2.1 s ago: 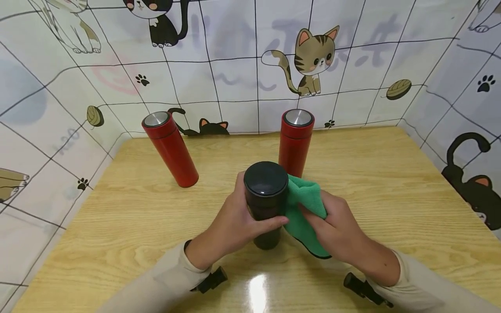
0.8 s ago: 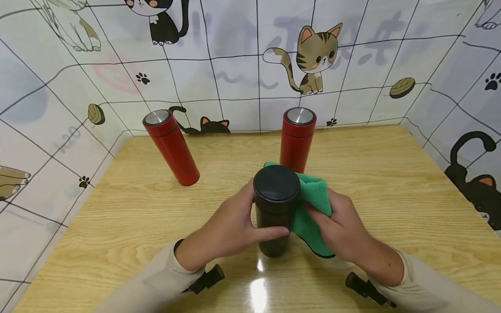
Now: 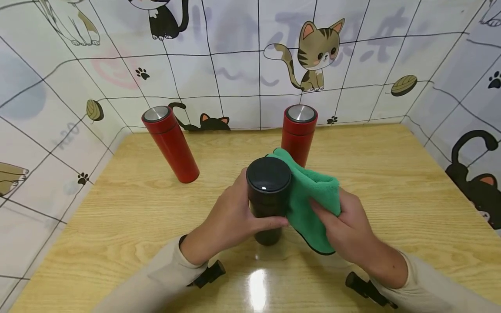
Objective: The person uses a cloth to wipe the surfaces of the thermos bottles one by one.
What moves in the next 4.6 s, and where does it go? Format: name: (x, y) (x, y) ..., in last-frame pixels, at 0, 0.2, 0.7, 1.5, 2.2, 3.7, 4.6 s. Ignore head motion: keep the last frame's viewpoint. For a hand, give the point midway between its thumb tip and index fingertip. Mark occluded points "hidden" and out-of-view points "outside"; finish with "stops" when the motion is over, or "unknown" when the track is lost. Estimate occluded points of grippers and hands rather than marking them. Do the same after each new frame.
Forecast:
black thermos bottle: (268, 203) (270, 203) (276, 209) (272, 198) (268, 202) (234, 191) (222, 184)
green cloth with black trim: (309, 202) (307, 213) (311, 217) (309, 211) (297, 189) (294, 214) (291, 221)
left hand: (281, 195) (281, 192) (285, 204) (280, 200) (270, 200) (257, 187) (240, 178)
right hand: (308, 190) (300, 193) (302, 193) (307, 185) (307, 204) (291, 192) (291, 195)

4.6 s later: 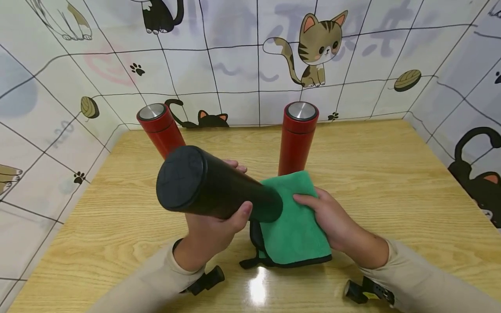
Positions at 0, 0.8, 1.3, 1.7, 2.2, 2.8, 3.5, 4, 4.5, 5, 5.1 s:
black thermos bottle: (219, 189) (254, 140) (262, 140) stops
red thermos bottle with silver top: (165, 139) (165, 139) (165, 139) (165, 139) (165, 139) (175, 153) (237, 197) (271, 203) stops
green cloth with black trim: (291, 222) (296, 268) (296, 268) (294, 268) (293, 268) (291, 255) (299, 202) (309, 197) (303, 207) (307, 195) (304, 201)
left hand: (238, 181) (260, 128) (268, 130) (257, 132) (155, 111) (166, 124) (241, 171) (279, 186) stops
right hand: (291, 195) (286, 250) (286, 250) (284, 250) (282, 249) (284, 230) (308, 181) (305, 187) (293, 199) (303, 191) (300, 194)

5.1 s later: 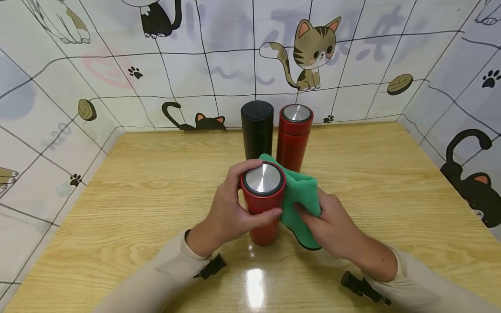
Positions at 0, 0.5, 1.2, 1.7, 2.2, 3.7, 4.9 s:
left hand: (274, 187) (273, 187) (273, 186) (272, 186) (271, 186) (270, 185) (264, 184)

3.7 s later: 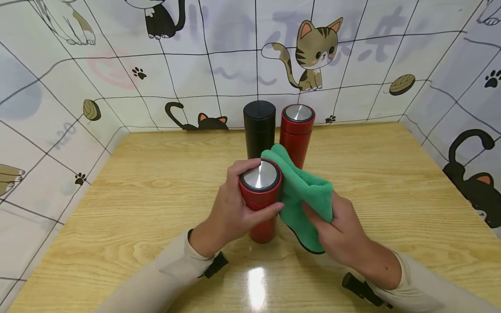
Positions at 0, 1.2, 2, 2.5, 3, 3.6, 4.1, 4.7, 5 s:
left hand: (272, 184) (266, 183) stops

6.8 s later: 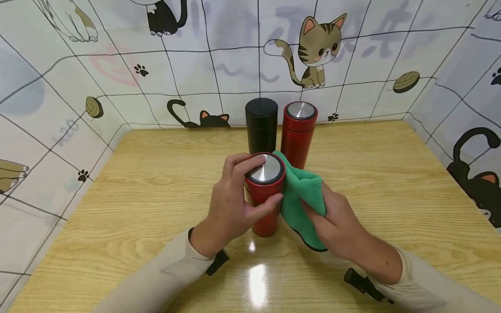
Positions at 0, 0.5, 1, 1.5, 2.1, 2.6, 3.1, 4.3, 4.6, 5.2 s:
green cloth with black trim: (301, 200) (301, 202) (303, 197) (302, 196) (303, 197) (301, 198) (306, 195) (308, 197) (306, 199) (320, 195)
left hand: (273, 176) (267, 180) (270, 178) (271, 176) (272, 176) (263, 174) (275, 179) (276, 187) (276, 185) (283, 189)
right hand: (301, 188) (300, 189) (305, 187) (305, 188) (307, 188) (305, 188) (307, 185) (308, 186) (307, 185) (327, 182)

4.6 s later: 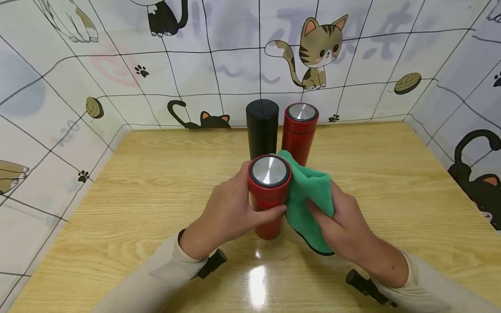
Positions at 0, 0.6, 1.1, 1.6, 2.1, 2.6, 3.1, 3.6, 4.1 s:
red thermos bottle with silver top: (269, 197) (268, 196) (249, 197) (250, 202) (248, 200) (230, 196) (219, 200) (204, 174) (211, 142)
green cloth with black trim: (307, 201) (321, 198) (299, 206) (300, 191) (301, 201) (294, 211) (292, 224) (280, 235) (285, 241)
left hand: (277, 187) (284, 191) (277, 188) (282, 195) (277, 190) (242, 181) (216, 188) (212, 161) (214, 121)
right hand: (308, 187) (329, 185) (308, 234) (307, 202) (313, 208) (299, 188) (293, 199) (285, 206) (299, 213)

